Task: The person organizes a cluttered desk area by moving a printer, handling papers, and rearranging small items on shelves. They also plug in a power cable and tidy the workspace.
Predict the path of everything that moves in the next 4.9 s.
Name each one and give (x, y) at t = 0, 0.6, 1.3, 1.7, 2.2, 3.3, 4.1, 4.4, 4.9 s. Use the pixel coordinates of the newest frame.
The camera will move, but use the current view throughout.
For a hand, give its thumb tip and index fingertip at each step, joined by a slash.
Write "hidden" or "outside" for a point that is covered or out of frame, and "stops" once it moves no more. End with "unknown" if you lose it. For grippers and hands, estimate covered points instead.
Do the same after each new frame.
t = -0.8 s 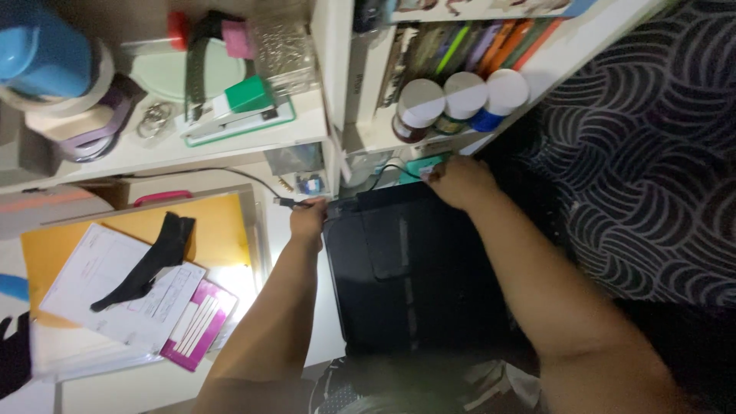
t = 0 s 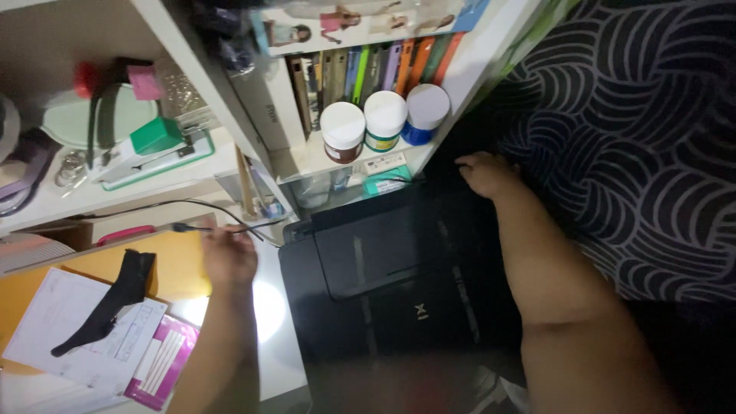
black USB cable: (287, 219) (276, 174) (246, 215) (249, 228) (243, 239) (316, 252) (412, 234) (417, 201) (436, 230)
left hand: (211, 228)/(208, 217) (107, 278)/(84, 269) (109, 307)/(110, 295) (140, 295)/(139, 280) (97, 304)/(91, 283) (313, 266)/(325, 267) (401, 239)/(402, 237) (397, 192)/(402, 202) (434, 220)/(426, 234)
right hand: (461, 168)/(460, 161) (403, 186)/(410, 196) (375, 197)/(376, 193) (374, 209)/(374, 206) (376, 202)/(378, 202) (331, 243)/(333, 235) (432, 242)/(430, 224) (470, 237)/(462, 230) (454, 235)/(448, 228)

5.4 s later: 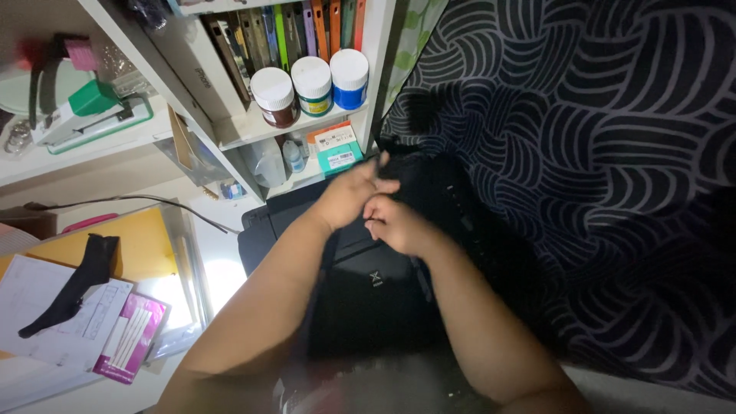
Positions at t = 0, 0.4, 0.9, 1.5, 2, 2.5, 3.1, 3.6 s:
black USB cable: (377, 184) (381, 174) (355, 169) (365, 188) (322, 186) (288, 190) (293, 190) (269, 204)
left hand: (378, 183)/(389, 159) (363, 181)/(362, 199) (349, 168)/(353, 185) (350, 187)/(364, 190) (295, 188)/(301, 200) (227, 217)/(229, 215) (248, 215)/(255, 213) (223, 232)/(224, 228)
right hand: (371, 227)/(368, 220) (406, 166)/(396, 159) (371, 174)/(361, 171) (375, 171)/(371, 152) (333, 194)/(326, 171) (342, 190)/(338, 160) (356, 172)/(356, 173) (302, 189)/(312, 187)

